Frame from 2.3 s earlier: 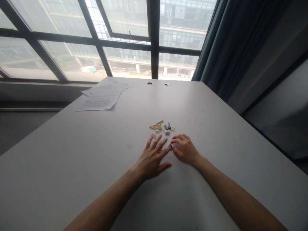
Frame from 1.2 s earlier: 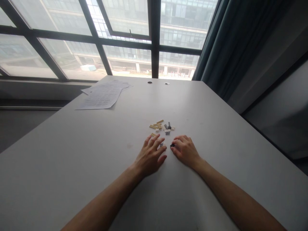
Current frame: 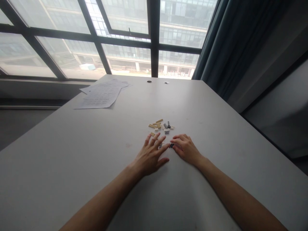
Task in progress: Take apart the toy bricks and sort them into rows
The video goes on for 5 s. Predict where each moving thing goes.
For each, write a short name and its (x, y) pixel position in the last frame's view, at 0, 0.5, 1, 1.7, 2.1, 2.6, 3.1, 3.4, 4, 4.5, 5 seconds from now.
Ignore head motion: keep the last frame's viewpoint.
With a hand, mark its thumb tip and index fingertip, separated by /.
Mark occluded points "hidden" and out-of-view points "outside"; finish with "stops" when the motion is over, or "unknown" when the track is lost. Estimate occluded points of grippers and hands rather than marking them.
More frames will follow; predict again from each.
left hand: (168, 159)/(171, 145) (165, 151)/(165, 141) (165, 153)/(167, 144) (168, 157)/(171, 145) (168, 156)/(170, 144) (168, 157)/(170, 145) (168, 157)/(171, 146) (168, 157)/(171, 146) (151, 140)/(153, 140) (146, 134)/(146, 130) (156, 129)/(156, 123)
right hand: (174, 146)/(170, 142) (173, 146)/(169, 144) (171, 146)/(169, 143) (174, 146)/(172, 144) (174, 147)/(172, 144) (174, 146)/(172, 144) (174, 146)/(172, 144) (174, 146)/(172, 144) (174, 145)/(173, 144) (178, 140)/(177, 141) (179, 140)/(177, 139)

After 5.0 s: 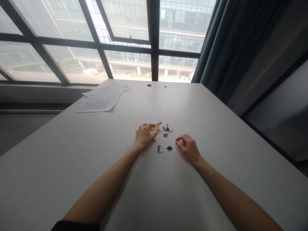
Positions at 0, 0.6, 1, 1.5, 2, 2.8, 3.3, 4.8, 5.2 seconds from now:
tan studded brick: (156, 128) (154, 128) (154, 141) (154, 163) stops
narrow gray brick: (164, 128) (164, 128) (164, 128) (164, 128) (164, 128) (164, 129) (163, 135) hidden hidden
left hand: (155, 131)/(155, 126) (156, 127)/(154, 123) (152, 164)/(157, 158) (152, 166)/(155, 157) (152, 166)/(157, 166) stops
right hand: (178, 142)/(176, 142) (178, 141)/(176, 141) (178, 142)/(177, 142) (178, 141)/(177, 139) (172, 130)/(168, 125) (166, 130)/(162, 131) (167, 140)/(160, 136) (162, 170)/(161, 169) (163, 165)/(157, 167)

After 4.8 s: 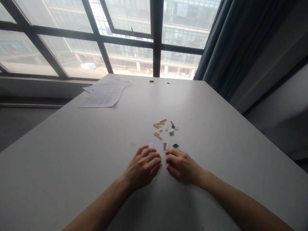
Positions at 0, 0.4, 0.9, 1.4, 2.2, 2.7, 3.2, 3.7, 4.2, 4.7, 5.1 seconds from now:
tan studded brick: (161, 162) (161, 162) (161, 162) (161, 162) (161, 162) (161, 160) (160, 160) (160, 160) (138, 147) (142, 148) (142, 147)
narrow gray brick: hidden hidden hidden hidden (170, 158) (164, 160) (163, 160) (163, 159) (141, 146) (145, 148) (145, 147)
left hand: (159, 164)/(162, 164) (159, 164)/(162, 164) (159, 164)/(162, 164) (160, 164)/(162, 164) (160, 164)/(161, 164) (160, 164)/(161, 163) (162, 166)/(162, 153) (164, 164)/(162, 157) (141, 150)/(139, 144) (145, 151)/(145, 145) (145, 152)/(145, 145)
right hand: (168, 166)/(167, 166) (170, 162)/(163, 164) (170, 160)/(168, 163) (171, 160)/(169, 163) (175, 162)/(167, 154) (164, 166)/(162, 158) (168, 158)/(165, 150) (173, 150)/(170, 148) stops

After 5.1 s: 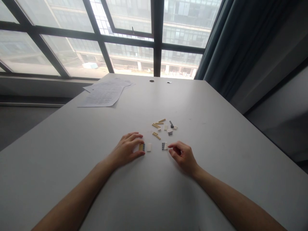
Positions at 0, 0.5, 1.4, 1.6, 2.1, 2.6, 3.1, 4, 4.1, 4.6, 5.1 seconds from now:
white studded brick: (166, 128) (166, 128) (166, 128) (166, 128) (165, 128) (165, 128) (155, 165) (153, 164) (153, 163) (153, 163) (153, 161)
left hand: (144, 152)/(144, 145) (144, 152)/(143, 144) (145, 151)/(146, 140) (152, 142)/(151, 134) (164, 131)/(166, 126) (164, 129)/(165, 126) (154, 166)/(157, 161) (149, 176)/(154, 170) stops
right hand: (171, 151)/(168, 149) (171, 150)/(168, 149) (171, 150)/(168, 149) (171, 150)/(168, 149) (171, 150)/(168, 149) (170, 150)/(167, 149) (170, 150)/(167, 150) (171, 150)/(168, 150) (171, 150)/(168, 150) (166, 160)/(162, 159) (158, 173)/(153, 170)

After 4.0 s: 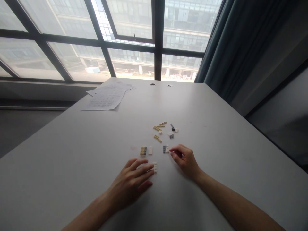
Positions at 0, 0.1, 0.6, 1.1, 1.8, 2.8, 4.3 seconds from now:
right hand: (172, 153)/(170, 153) (172, 153)/(170, 153) (168, 163)/(163, 162) (160, 177)/(155, 173) (166, 144)/(163, 140) (171, 132)/(167, 128) (175, 134)/(175, 135)

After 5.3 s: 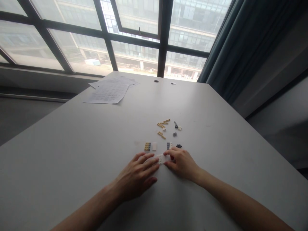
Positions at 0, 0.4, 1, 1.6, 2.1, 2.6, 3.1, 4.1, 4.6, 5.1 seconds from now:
smooth white tile: (164, 158) (163, 159) (163, 159) (181, 134) (183, 135) (163, 142) (159, 146) stops
left hand: (156, 176)/(161, 167) (156, 176)/(161, 167) (156, 176)/(161, 167) (155, 177)/(160, 167) (156, 177)/(161, 167) (153, 164)/(153, 149) (153, 166)/(154, 149) (152, 153)/(156, 142) (155, 150)/(156, 144) (155, 148)/(156, 144)
right hand: (166, 162)/(163, 156) (165, 163)/(163, 157) (165, 162)/(163, 158) (181, 136)/(181, 133) (184, 136)/(183, 134) (163, 145)/(163, 140) (159, 150)/(160, 145) (175, 145)/(173, 141) (179, 144)/(177, 141) (179, 143)/(178, 140)

